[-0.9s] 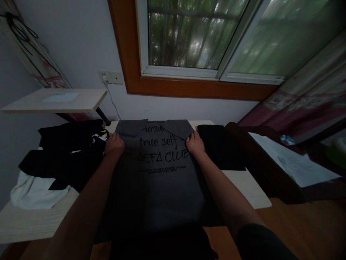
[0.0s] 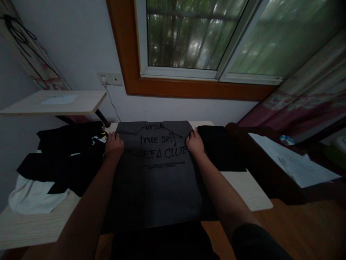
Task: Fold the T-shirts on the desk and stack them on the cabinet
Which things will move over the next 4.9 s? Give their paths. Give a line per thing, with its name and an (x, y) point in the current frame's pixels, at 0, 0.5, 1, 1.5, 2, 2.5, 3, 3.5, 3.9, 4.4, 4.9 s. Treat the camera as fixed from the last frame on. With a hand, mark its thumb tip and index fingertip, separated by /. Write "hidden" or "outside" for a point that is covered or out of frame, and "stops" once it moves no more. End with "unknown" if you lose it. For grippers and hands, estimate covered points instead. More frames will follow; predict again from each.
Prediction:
gray printed T-shirt: (157, 169) (155, 171) (155, 170) (156, 171) (156, 171) (156, 171) (156, 172) (155, 172) (155, 175) stops
left hand: (121, 141)/(119, 134) (136, 154)/(138, 147) (124, 157)/(128, 150) (120, 159)/(124, 151) (115, 158)/(118, 152) (110, 162)/(112, 155) (108, 165)/(108, 159) (106, 172)/(105, 164) (100, 181)/(100, 170) (107, 171)/(106, 162) (111, 156)/(111, 150)
right hand: (189, 137)/(191, 132) (166, 150)/(166, 142) (185, 151)/(184, 144) (191, 151)/(189, 144) (192, 150)/(192, 144) (196, 153)/(194, 147) (197, 156)/(197, 151) (201, 160)/(198, 154) (204, 165)/(200, 157) (201, 159)/(198, 153) (198, 146)/(196, 146)

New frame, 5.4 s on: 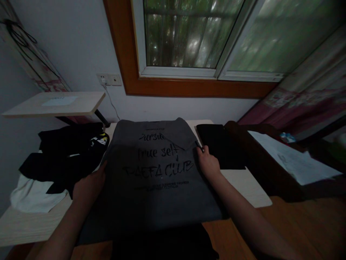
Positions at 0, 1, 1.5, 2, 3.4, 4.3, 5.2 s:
left hand: (104, 173)/(105, 163) (101, 176)/(105, 165) (105, 167)/(107, 159) (102, 175)/(106, 164) (134, 159)/(134, 149) stops
right hand: (202, 155)/(199, 150) (202, 158)/(200, 153) (202, 155)/(199, 153) (206, 161)/(202, 158) (178, 151)/(177, 143) (186, 149)/(184, 144) (186, 151)/(185, 144)

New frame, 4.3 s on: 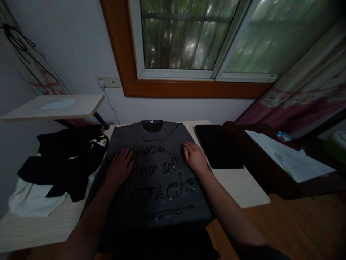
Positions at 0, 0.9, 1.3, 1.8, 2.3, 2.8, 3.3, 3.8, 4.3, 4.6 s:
left hand: (132, 162)/(132, 153) (132, 163)/(132, 153) (132, 163)/(132, 153) (132, 163)/(132, 153) (132, 163)/(132, 154) (126, 163)/(126, 154) (120, 166)/(122, 157) stops

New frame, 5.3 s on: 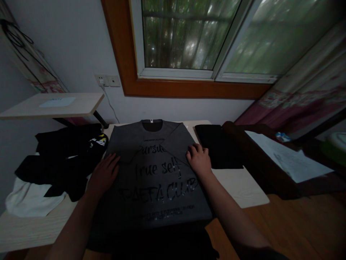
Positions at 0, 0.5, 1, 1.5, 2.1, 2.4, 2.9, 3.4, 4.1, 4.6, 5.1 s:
gray printed T-shirt: (152, 184) (153, 184) (153, 184) (153, 185) (153, 187) (153, 187) (154, 187) (153, 186) (152, 179) (138, 180) (133, 185)
left hand: (117, 168)/(120, 157) (116, 171)/(118, 160) (106, 174)/(107, 165) (100, 179)/(103, 168) (100, 182)/(104, 169) (101, 180)/(106, 169) (104, 177)/(107, 166) (153, 148)/(155, 145) (158, 134)/(151, 122) (130, 124)/(126, 112) (123, 134)/(120, 127)
right hand: (189, 152)/(191, 147) (192, 152)/(193, 147) (197, 156)/(198, 148) (201, 161)/(199, 152) (200, 160)/(201, 150) (202, 160)/(200, 152) (204, 160)/(202, 152) (181, 156)/(177, 148) (164, 168)/(167, 167) (123, 159)/(126, 156) (123, 181)/(122, 178)

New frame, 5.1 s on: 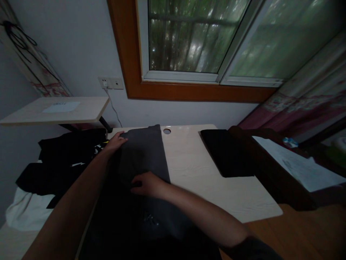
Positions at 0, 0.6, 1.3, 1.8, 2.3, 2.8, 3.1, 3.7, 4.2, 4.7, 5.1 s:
gray printed T-shirt: (139, 195) (136, 194) (136, 192) (136, 192) (138, 190) (146, 188) (149, 187) stops
left hand: (128, 139)/(124, 132) (122, 136)/(118, 128) (123, 134)/(120, 129) (123, 137)/(119, 133) (120, 150)/(116, 141) (129, 148)/(126, 140) (133, 144)/(132, 135) (132, 145)/(135, 139) (132, 144)/(134, 139) (130, 149)/(130, 142) (128, 159)/(128, 151)
right hand: (131, 192)/(129, 187) (113, 194)/(110, 186) (111, 198)/(105, 190) (140, 162)/(138, 159) (156, 159)/(158, 148) (167, 157)/(167, 148) (168, 152)/(165, 144) (158, 136)/(159, 130) (168, 127)/(169, 124) (173, 151)/(172, 143) (170, 171)/(167, 164)

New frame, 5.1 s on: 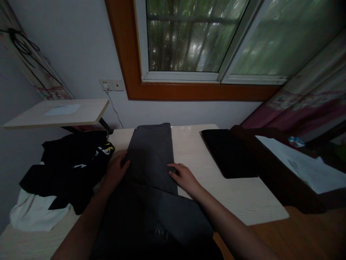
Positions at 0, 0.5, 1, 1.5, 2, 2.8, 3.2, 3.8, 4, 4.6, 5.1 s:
gray printed T-shirt: (151, 191) (152, 185) (159, 181) (159, 181) (157, 178) (160, 182) (159, 187) (157, 185) (157, 185) stops
left hand: (128, 161)/(128, 153) (132, 150)/(132, 143) (137, 138)/(137, 133) (136, 146)/(139, 143) (134, 143)/(138, 138) (132, 163)/(133, 152) (151, 183)/(157, 167) (148, 197)/(157, 193) (144, 201)/(152, 196) (131, 214)/(137, 214) (135, 166)/(131, 154)
right hand: (170, 172)/(167, 165) (173, 158)/(170, 156) (174, 140)/(172, 137) (176, 153)/(174, 153) (175, 146)/(173, 144) (197, 164)/(198, 165) (171, 200)/(170, 197) (178, 217)/(177, 204) (190, 213)/(185, 207) (200, 227)/(201, 230) (158, 197)/(153, 196)

